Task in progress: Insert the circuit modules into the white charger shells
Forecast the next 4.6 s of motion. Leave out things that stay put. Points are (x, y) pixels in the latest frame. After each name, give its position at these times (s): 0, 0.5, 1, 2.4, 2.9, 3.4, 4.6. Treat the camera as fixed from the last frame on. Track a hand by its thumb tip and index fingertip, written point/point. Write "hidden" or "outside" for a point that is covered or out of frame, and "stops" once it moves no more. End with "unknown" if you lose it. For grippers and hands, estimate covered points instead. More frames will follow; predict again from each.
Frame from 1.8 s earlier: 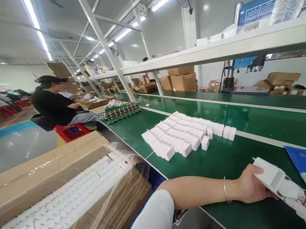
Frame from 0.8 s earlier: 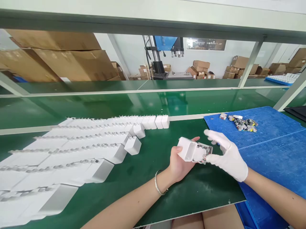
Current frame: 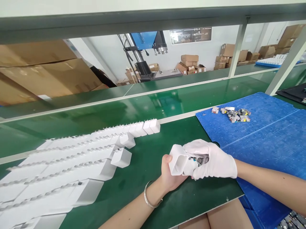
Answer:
bunch of four white charger shells: (184, 161) (183, 158) (183, 160) (182, 161) (183, 161) (181, 163) (190, 158)
small circuit module: (192, 165) (190, 162) (193, 168) (192, 170) (193, 173) (194, 176) (192, 160)
left hand: (173, 154)/(192, 154) (173, 152)/(189, 149) (171, 159)/(188, 148) (171, 156)/(188, 151) (171, 157)/(189, 149) (169, 164)/(185, 148) (180, 149)/(195, 151)
right hand: (189, 178)/(188, 167) (187, 181)/(185, 164) (187, 173)/(188, 168) (187, 172)/(183, 171) unknown

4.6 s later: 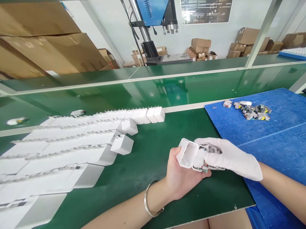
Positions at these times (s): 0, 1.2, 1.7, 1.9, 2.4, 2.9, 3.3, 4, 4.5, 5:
bunch of four white charger shells: (198, 156) (203, 159) (200, 156) (199, 154) (200, 156) (199, 154) (199, 154) (199, 152) (181, 139) (182, 137)
small circuit module: (201, 160) (200, 159) (198, 157) (197, 155) (198, 156) (197, 156) (198, 156) (199, 152) (185, 140) (184, 138)
small circuit module: (228, 104) (228, 104) (228, 104) (228, 104) (228, 104) (228, 104) (228, 104) (228, 104) (224, 108) (221, 111)
left hand: (187, 145)/(204, 150) (191, 147)/(205, 153) (191, 147)/(204, 152) (191, 146)/(204, 152) (191, 146)/(204, 152) (191, 145)/(207, 151) (191, 144)/(204, 148) (190, 143)/(206, 149) (167, 136)/(183, 131) (169, 133)/(181, 129)
right hand: (199, 158)/(193, 153) (208, 137)/(203, 146) (204, 159)/(196, 149) (202, 163)/(192, 154) (203, 160)/(195, 149) (204, 163)/(194, 151) (202, 169)/(191, 157) (201, 162)/(199, 132) (217, 110)/(215, 104) (223, 111)/(220, 106)

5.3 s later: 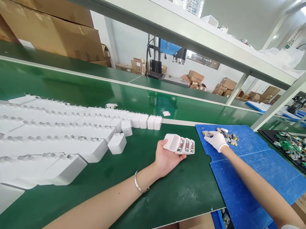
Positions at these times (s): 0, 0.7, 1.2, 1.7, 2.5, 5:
bunch of four white charger shells: (179, 144) (180, 147) (178, 149) (179, 149) (184, 153) (216, 118)
small circuit module: (181, 145) (183, 148) hidden hidden (184, 158) hidden
small circuit module: (207, 134) (192, 145) (184, 155) (182, 154) (177, 155) hidden
left hand: (170, 140)/(180, 139) (170, 142)/(181, 141) (173, 147)/(183, 143) (173, 146)/(184, 142) (173, 144)/(187, 144) (174, 141)/(175, 138)
right hand: (206, 137)/(208, 136) (193, 149)/(197, 142) (185, 164)/(186, 161) (185, 158)/(180, 154) (177, 149)/(173, 140) unknown

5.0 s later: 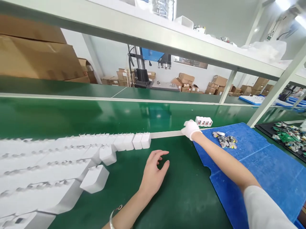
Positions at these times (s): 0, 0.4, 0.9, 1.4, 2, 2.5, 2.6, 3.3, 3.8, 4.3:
bunch of four white charger shells: (138, 141) (138, 141) (140, 141) (158, 148) (172, 172) (174, 176) (175, 176) (179, 176) (181, 176) (172, 170)
small circuit module: hidden (204, 153) (205, 152) (206, 153) (197, 172) (196, 174) (196, 172) (197, 177) (196, 179) (188, 173)
left hand: (167, 159)/(168, 154) (159, 147)/(137, 136) (153, 142)/(132, 135) (159, 147)/(152, 141) (155, 169)/(176, 155) (157, 175)/(177, 156) (160, 176)/(178, 156) (161, 168)/(183, 160) (165, 170)/(180, 169) (165, 163)/(176, 163)

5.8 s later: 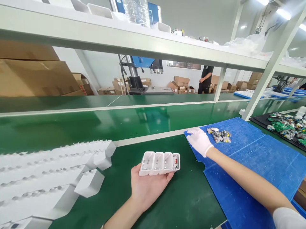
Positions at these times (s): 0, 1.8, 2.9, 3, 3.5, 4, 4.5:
bunch of four white charger shells: (160, 163) (160, 164) (158, 170) (156, 171) (162, 175) (165, 169) (165, 169)
small circuit module: (176, 162) (175, 163) hidden hidden hidden (181, 169) (181, 169)
small circuit module: (190, 132) hidden (166, 170) (165, 170) (167, 176) (168, 171) (167, 171)
left hand: (149, 161)/(157, 156) (147, 163)/(159, 158) (144, 170)/(163, 158) (142, 171)/(164, 158) (146, 174)/(168, 161) (152, 166)/(165, 160) (152, 165)/(166, 160)

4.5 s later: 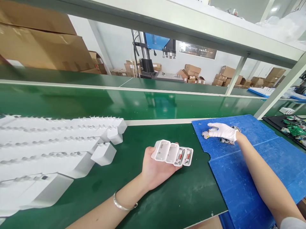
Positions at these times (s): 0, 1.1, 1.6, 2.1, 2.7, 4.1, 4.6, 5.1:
small circuit module: (188, 156) (187, 156) hidden hidden (190, 165) (189, 160) (189, 158) (189, 157)
small circuit module: (180, 156) (179, 156) hidden hidden (184, 163) (181, 159) (181, 157) (181, 156)
small circuit module: hidden (212, 128) (178, 157) (178, 159) (177, 160) (173, 156) stops
small circuit module: (206, 135) (205, 135) (205, 135) (205, 135) (205, 135) (201, 138) (196, 135) (192, 142)
left hand: (161, 148)/(174, 145) (163, 148)/(172, 145) (156, 150)/(172, 144) (157, 153)/(172, 147) (166, 151)/(183, 151) (163, 148)/(176, 148) stops
right hand: (208, 132)/(207, 126) (211, 132)/(211, 128) (178, 169)/(179, 159) (179, 166)/(177, 162) (177, 154)/(170, 148) (203, 143)/(198, 139) (199, 138)/(195, 134) (193, 149)/(194, 139)

